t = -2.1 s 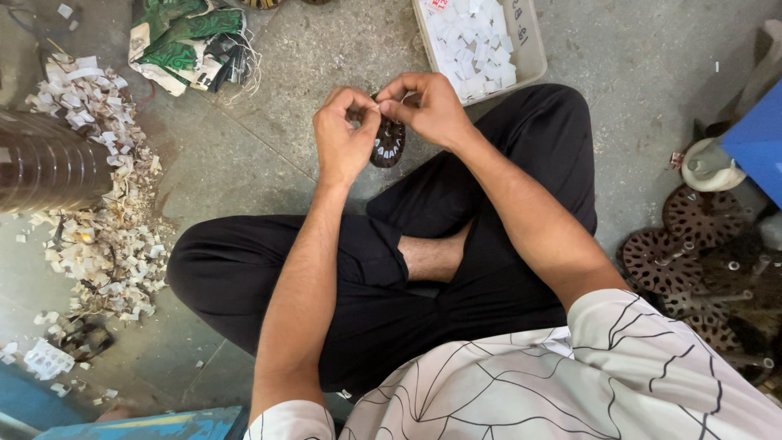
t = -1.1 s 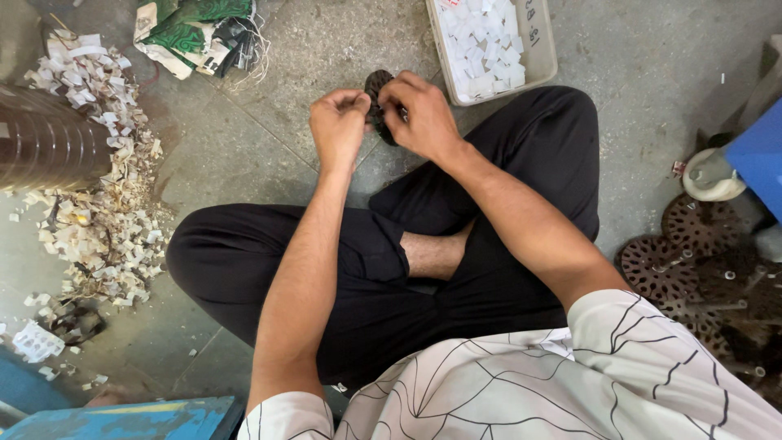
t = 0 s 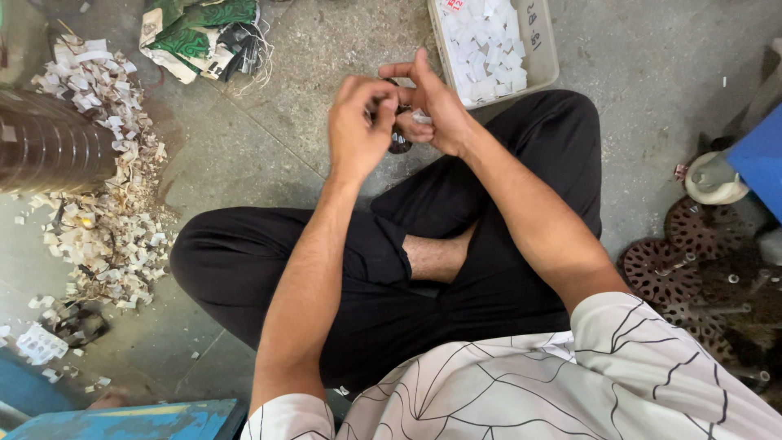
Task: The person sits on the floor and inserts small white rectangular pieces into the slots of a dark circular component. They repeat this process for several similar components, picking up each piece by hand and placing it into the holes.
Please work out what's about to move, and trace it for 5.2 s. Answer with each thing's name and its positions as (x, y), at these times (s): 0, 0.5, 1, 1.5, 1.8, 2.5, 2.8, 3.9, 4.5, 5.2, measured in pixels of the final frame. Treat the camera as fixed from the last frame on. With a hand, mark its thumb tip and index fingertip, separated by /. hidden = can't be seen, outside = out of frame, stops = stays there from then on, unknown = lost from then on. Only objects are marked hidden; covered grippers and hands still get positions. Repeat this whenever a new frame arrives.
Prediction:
small white insulation piece: hidden hidden hidden (396, 104) (392, 85) (393, 94) (391, 89) (392, 87) (388, 98) (387, 96)
left hand: (387, 107)/(388, 91) (407, 122)/(401, 112) (409, 125)/(408, 110) (387, 88)/(385, 82) (392, 87)/(388, 82) (390, 94)/(387, 94) (383, 90)/(382, 89) (388, 84)/(385, 83) (382, 96)/(380, 98) (379, 100)/(370, 101)
right hand: (424, 55)/(384, 77) (412, 64)/(374, 77) (411, 71)/(379, 74) (398, 93)/(398, 90) (399, 84)/(401, 84) (399, 91)/(403, 90) (393, 103)/(396, 90) (398, 86)/(398, 84) (394, 98)/(397, 97) (397, 98)/(393, 87)

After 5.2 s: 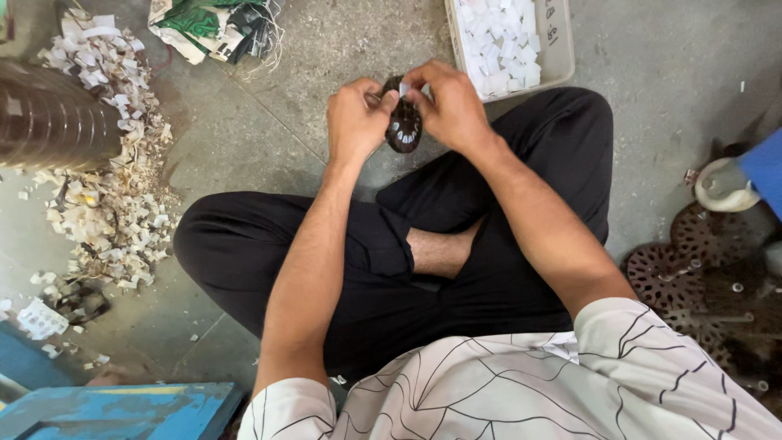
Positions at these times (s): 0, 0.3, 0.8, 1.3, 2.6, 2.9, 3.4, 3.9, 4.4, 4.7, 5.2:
dark slotted stator disc with shaft: (402, 117) (395, 102) (400, 102) (400, 103) (413, 115) (416, 117) (412, 115) (414, 115) (417, 117) (406, 111) (399, 104)
small white insulation piece: hidden hidden hidden hidden (406, 80) (411, 84) (408, 81) (408, 97) (408, 87) (413, 83) (408, 94)
left hand: (395, 93)/(385, 94) (381, 91)/(381, 83) (380, 92)/(379, 83) (376, 107)/(375, 80) (400, 83)/(398, 80) (408, 87)/(405, 83) (405, 82)/(403, 82) (404, 93)/(404, 97) (405, 94)/(403, 90) (397, 89)/(383, 83) (384, 93)/(387, 91)
right hand: (413, 92)/(410, 80) (403, 102)/(399, 95) (406, 105)/(405, 90) (397, 97)/(395, 91) (419, 78)/(420, 76) (414, 80)/(419, 79) (413, 82)/(417, 78) (410, 93)/(413, 94) (412, 89)/(412, 81) (423, 89)/(421, 74) (411, 105)/(406, 97)

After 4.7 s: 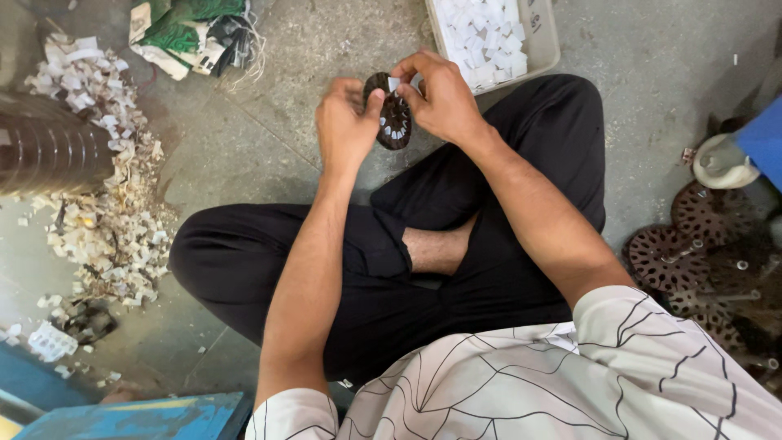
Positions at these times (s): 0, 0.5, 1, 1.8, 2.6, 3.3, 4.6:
small white insulation piece: (393, 84) (389, 96) (384, 108) hidden hidden hidden hidden
left hand: (377, 92)/(363, 87) (365, 96)/(369, 94) (364, 97)/(366, 93) (390, 110)/(392, 90) (376, 85)/(377, 73) (382, 79)/(382, 71) (367, 87)/(366, 70)
right hand: (403, 89)/(400, 75) (393, 107)/(387, 99) (394, 113)/(390, 94) (403, 59)/(381, 72) (395, 83)/(391, 75) (390, 83)/(391, 74) (397, 84)/(395, 70)

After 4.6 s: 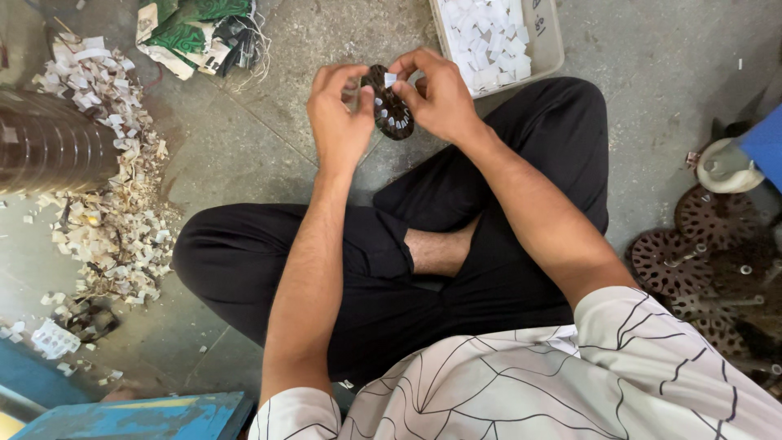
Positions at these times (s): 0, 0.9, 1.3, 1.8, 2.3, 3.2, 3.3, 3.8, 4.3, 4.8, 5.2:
dark slotted stator disc with shaft: (390, 105) (387, 115) (388, 113) (396, 117) (395, 117) (396, 125) (397, 125) (396, 125) (396, 126) (394, 124) (385, 111)
small white insulation piece: (390, 79) (381, 106) hidden hidden hidden hidden hidden hidden hidden hidden hidden
small white insulation piece: hidden hidden hidden hidden (382, 78) (384, 77) (389, 76) (386, 81) (384, 96) (393, 86) (382, 98)
left hand: (367, 90)/(365, 73) (367, 111)/(362, 91) (368, 110)/(362, 90) (405, 115)/(402, 106) (377, 82)/(373, 79) (384, 88)/(382, 87) (384, 88)/(382, 82) (381, 84)/(380, 83) (378, 98)/(374, 98) (383, 105)/(372, 105) (368, 89)/(364, 95)
right hand: (397, 87)/(395, 73) (386, 109)/(385, 88) (390, 107)/(388, 100) (407, 59)/(376, 71) (390, 82)/(391, 78) (393, 79)/(395, 77) (397, 76)/(402, 77) (393, 82)/(395, 77) (390, 94)/(393, 88) (403, 90)/(400, 77) (392, 102)/(388, 88)

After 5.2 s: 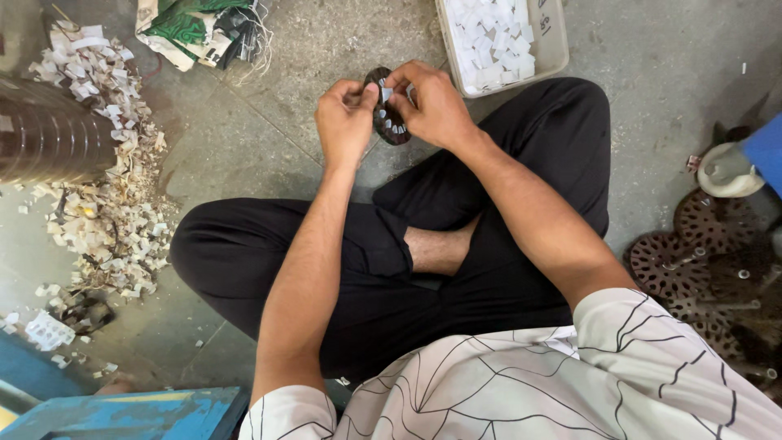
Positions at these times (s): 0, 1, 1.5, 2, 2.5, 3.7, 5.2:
small white insulation piece: hidden hidden hidden (379, 75) (388, 77) (389, 91) hidden
left hand: (372, 85)/(368, 91) (364, 109)/(370, 92) (401, 108)/(404, 87) (379, 76)/(374, 74) (386, 81)/(384, 76) (378, 86)/(368, 81) (373, 87)/(365, 78)
right hand: (396, 99)/(393, 84) (391, 111)/(388, 101) (422, 48)/(391, 77) (401, 81)/(394, 79) (393, 76)/(396, 74) (398, 96)/(397, 81) (393, 114)/(404, 95)

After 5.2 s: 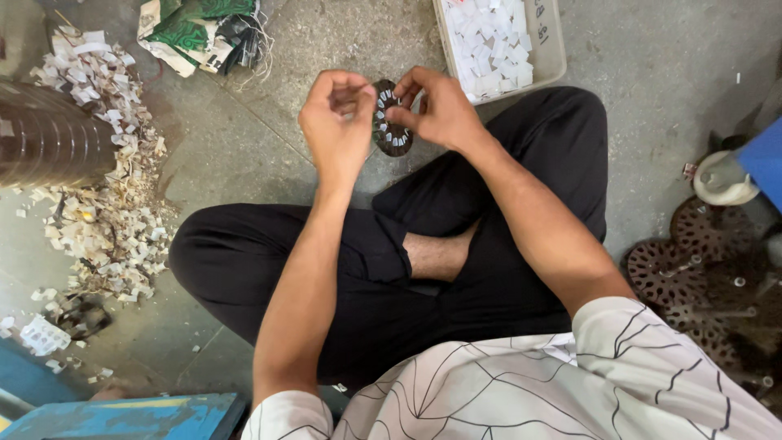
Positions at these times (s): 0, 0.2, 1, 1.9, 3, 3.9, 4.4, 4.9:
dark slotted stator disc with shaft: (390, 119) (378, 118) (406, 101) outside hidden outside hidden hidden
yellow-edged slotted stator disc with shaft: hidden hidden hidden hidden hidden hidden (663, 248) (490, 194)
left hand: (372, 93)/(364, 84) (466, 287)/(464, 267) (622, 270)/(614, 247) (296, 68)/(280, 64) (378, 94)/(370, 76) (414, 119)/(416, 104) (437, 129)/(438, 115) (465, 185)/(481, 139)
right hand: (391, 120)/(402, 101) (365, 156)/(386, 94) (395, 97)/(416, 86) outside/(399, 3) (642, 184)/(665, 164) (723, 243)/(727, 243) (737, 259)/(720, 251) (568, 161)/(550, 159)

